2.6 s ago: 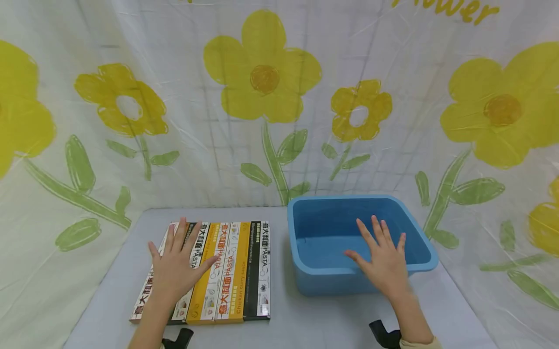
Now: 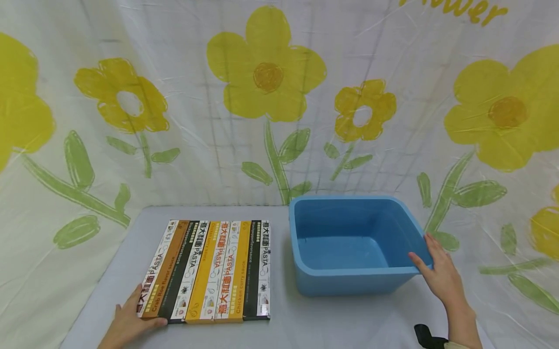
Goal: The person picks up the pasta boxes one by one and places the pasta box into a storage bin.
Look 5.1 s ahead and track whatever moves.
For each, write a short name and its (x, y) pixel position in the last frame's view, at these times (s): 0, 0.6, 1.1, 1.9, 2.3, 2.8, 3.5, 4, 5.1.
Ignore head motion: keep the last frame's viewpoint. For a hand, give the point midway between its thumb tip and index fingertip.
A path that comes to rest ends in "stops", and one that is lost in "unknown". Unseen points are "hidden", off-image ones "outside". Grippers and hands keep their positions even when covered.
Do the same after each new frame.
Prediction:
brown and white pasta box: (164, 265) (164, 265) (164, 264) (163, 263) (161, 260) (175, 239) (220, 232) (242, 227) (293, 225)
left hand: (148, 302) (145, 305) (145, 299) (144, 294) (141, 288) (152, 268) (197, 259) (215, 253) (259, 245)

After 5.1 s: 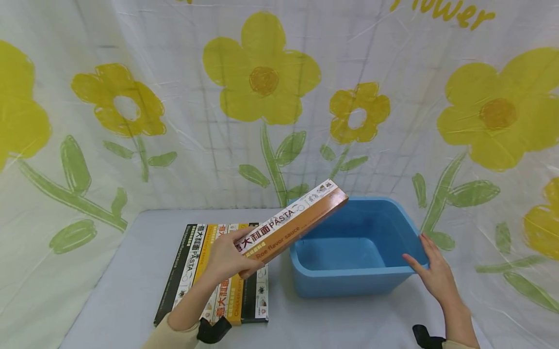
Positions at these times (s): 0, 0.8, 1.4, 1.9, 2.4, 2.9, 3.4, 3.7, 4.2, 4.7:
brown and white pasta box: (290, 226) (308, 220) (326, 227) (342, 236) (351, 251) (352, 258) (348, 259) (347, 260) (346, 266) (345, 267)
left hand: (256, 246) (273, 235) (294, 237) (315, 240) (325, 255) (335, 262) (334, 261) (333, 260) (334, 267) (326, 254)

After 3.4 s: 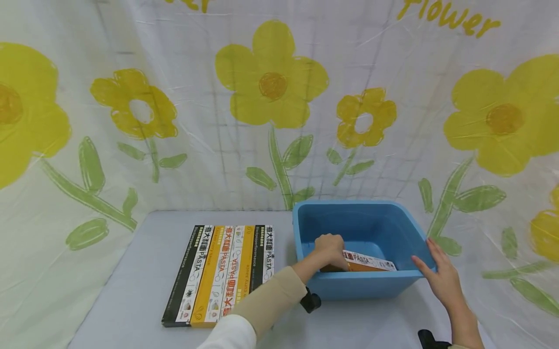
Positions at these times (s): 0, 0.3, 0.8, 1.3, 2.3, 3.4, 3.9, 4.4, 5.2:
left hand: (340, 263) (339, 262) (340, 269) (333, 255) (207, 271) (180, 310) (187, 307) (181, 311) (173, 311)

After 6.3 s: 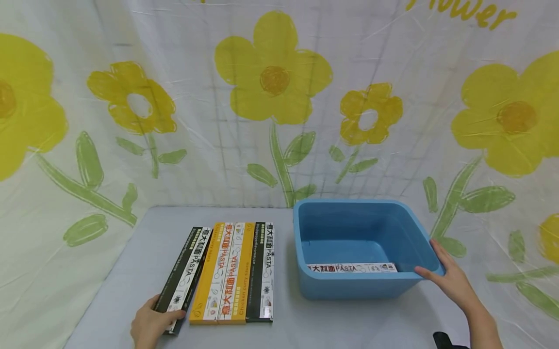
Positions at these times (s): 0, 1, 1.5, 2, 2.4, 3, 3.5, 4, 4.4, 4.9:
black and white pasta box: (185, 275) (187, 264) (193, 257) (199, 249) (208, 239) (231, 231) (254, 232) (273, 234) (285, 233) (306, 227)
left hand: (166, 307) (169, 295) (173, 288) (179, 280) (185, 272) (206, 260) (225, 260) (242, 259) (253, 255) (271, 245)

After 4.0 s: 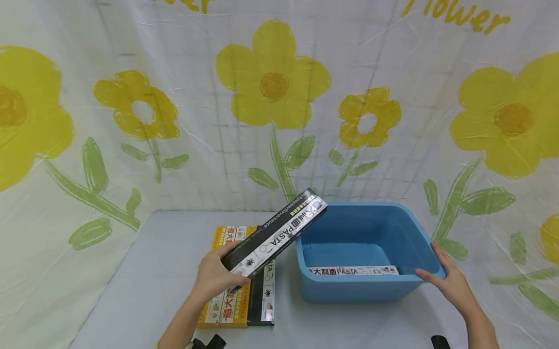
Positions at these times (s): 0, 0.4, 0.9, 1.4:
black and white pasta box: (273, 237) (286, 235) (306, 229) (321, 220)
left hand: (243, 262) (254, 257) (272, 248) (286, 234)

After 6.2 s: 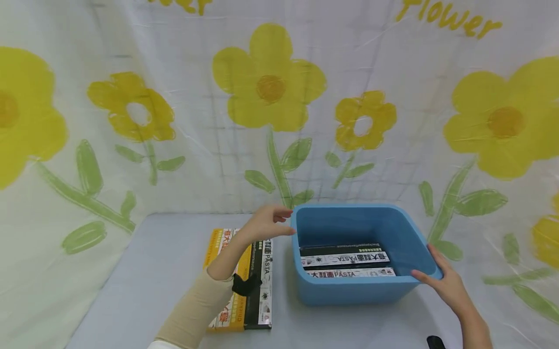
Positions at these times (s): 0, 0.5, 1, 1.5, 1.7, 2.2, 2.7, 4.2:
yellow and white pasta box: (216, 254) (216, 254) (216, 254) (216, 254) (216, 254) (216, 254) (207, 272) (198, 277)
left hand: (290, 221) (262, 255) (242, 281) (213, 297) (203, 306) (204, 315) (205, 314) (192, 317)

